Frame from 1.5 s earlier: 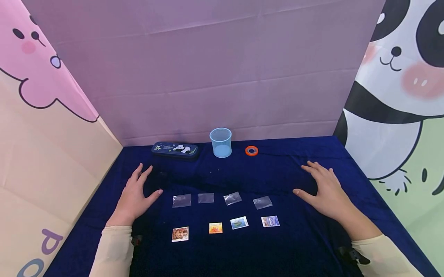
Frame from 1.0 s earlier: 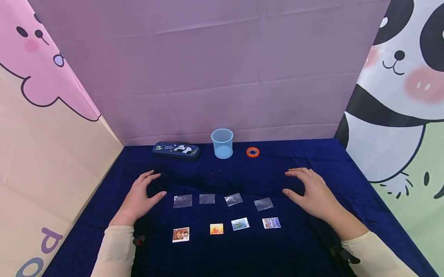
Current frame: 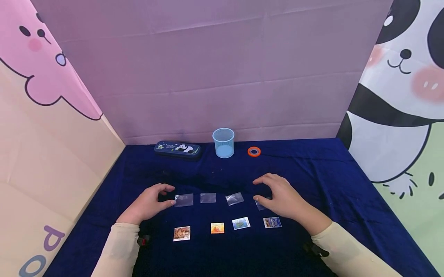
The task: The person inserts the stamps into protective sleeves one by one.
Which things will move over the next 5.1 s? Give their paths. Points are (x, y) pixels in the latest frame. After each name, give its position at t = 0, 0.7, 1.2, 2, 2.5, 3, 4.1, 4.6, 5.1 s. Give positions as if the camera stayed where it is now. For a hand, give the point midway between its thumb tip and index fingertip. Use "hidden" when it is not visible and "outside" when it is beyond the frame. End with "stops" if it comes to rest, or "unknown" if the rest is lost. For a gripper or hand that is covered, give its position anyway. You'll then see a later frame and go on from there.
clear plastic stamp sleeve: (184, 200) (184, 200) (182, 205) (174, 193) (166, 187) (158, 182) (151, 181) stops
left hand: (185, 192) (189, 198) (185, 200) (176, 190) (170, 184) (161, 181) (154, 180) stops
right hand: (261, 188) (247, 192) (240, 193) (222, 199) (211, 208) (202, 216) (195, 225) (196, 227) (201, 220)

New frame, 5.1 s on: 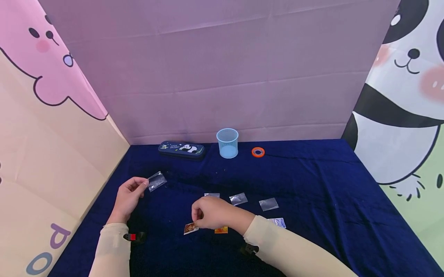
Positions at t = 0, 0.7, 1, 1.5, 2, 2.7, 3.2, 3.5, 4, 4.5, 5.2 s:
clear plastic stamp sleeve: (157, 182) (160, 182) (163, 182) (177, 179) (196, 182) (228, 195) (227, 196) (229, 197) (233, 207) stops
brown picture stamp: (191, 228) (221, 214) (235, 212) (245, 210) (250, 206) (256, 203) (255, 202) stops
left hand: (160, 180) (163, 180) (166, 180) (180, 177) (198, 181) (227, 192) (229, 196) (232, 199) (235, 204) stops
right hand: (206, 220) (231, 206) (243, 204) (257, 205) (262, 203) (267, 197) stops

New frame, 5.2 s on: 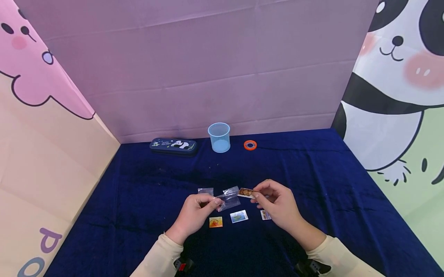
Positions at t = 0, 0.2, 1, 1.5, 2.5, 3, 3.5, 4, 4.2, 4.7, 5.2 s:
brown picture stamp: (247, 193) (247, 193) (246, 196) (244, 199) (244, 201) (244, 203) (244, 205) (243, 203) stops
right hand: (261, 190) (261, 191) (259, 193) (258, 195) (255, 199) (255, 202) (255, 203) (253, 202) stops

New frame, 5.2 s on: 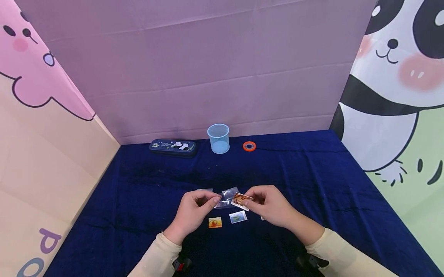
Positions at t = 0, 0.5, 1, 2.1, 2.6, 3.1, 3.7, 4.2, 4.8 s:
clear plastic stamp sleeve: (225, 200) (223, 193) (223, 176) (230, 168) (231, 168) (234, 169) (234, 169) (234, 170) (230, 168)
brown picture stamp: (241, 201) (237, 193) (236, 175) (239, 168) (235, 168) (235, 169) (234, 170) stops
left hand: (228, 196) (225, 190) (224, 173) (230, 164) stops
right hand: (251, 200) (246, 192) (248, 173) (255, 163) (254, 166) (253, 167) stops

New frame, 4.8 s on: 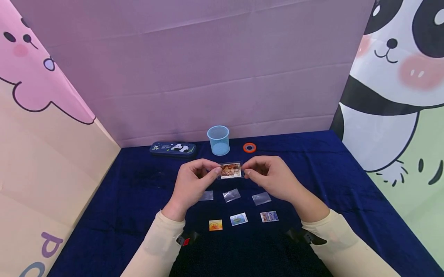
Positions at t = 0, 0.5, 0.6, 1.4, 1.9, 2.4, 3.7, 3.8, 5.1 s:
clear plastic stamp sleeve: (230, 170) (217, 173) (213, 175) (184, 185) (177, 189) (175, 192) (175, 197) stops
brown picture stamp: (230, 171) (217, 174) (213, 175) (184, 185) (177, 189) (175, 192) (175, 197) stops
left hand: (229, 168) (217, 171) (213, 173) (187, 182) (181, 185) (179, 187) (178, 192) stops
right hand: (251, 170) (243, 180) (242, 182) (232, 198) (228, 209) (227, 214) (228, 222) (228, 223) (230, 219)

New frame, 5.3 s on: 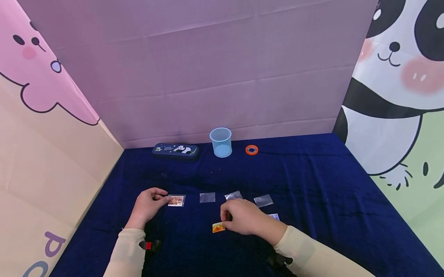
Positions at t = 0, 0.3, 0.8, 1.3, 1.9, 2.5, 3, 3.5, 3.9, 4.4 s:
yellow-orange stamp: (219, 227) (219, 219) (223, 212) (229, 197) (237, 183) (245, 175) (247, 174) (247, 173) (248, 170) (248, 166)
clear plastic stamp sleeve: (207, 198) (207, 198) (207, 198) (207, 198) (207, 198) (207, 198) (207, 196) (209, 188) (207, 177) (212, 166)
left hand: (178, 194) (179, 193) (182, 189) (193, 188) (206, 186) (214, 189) (213, 194) (211, 188) (212, 176) (216, 166)
right hand: (232, 221) (233, 216) (235, 207) (240, 193) (249, 180) (256, 172) (258, 170) (257, 170) (259, 168) (260, 165)

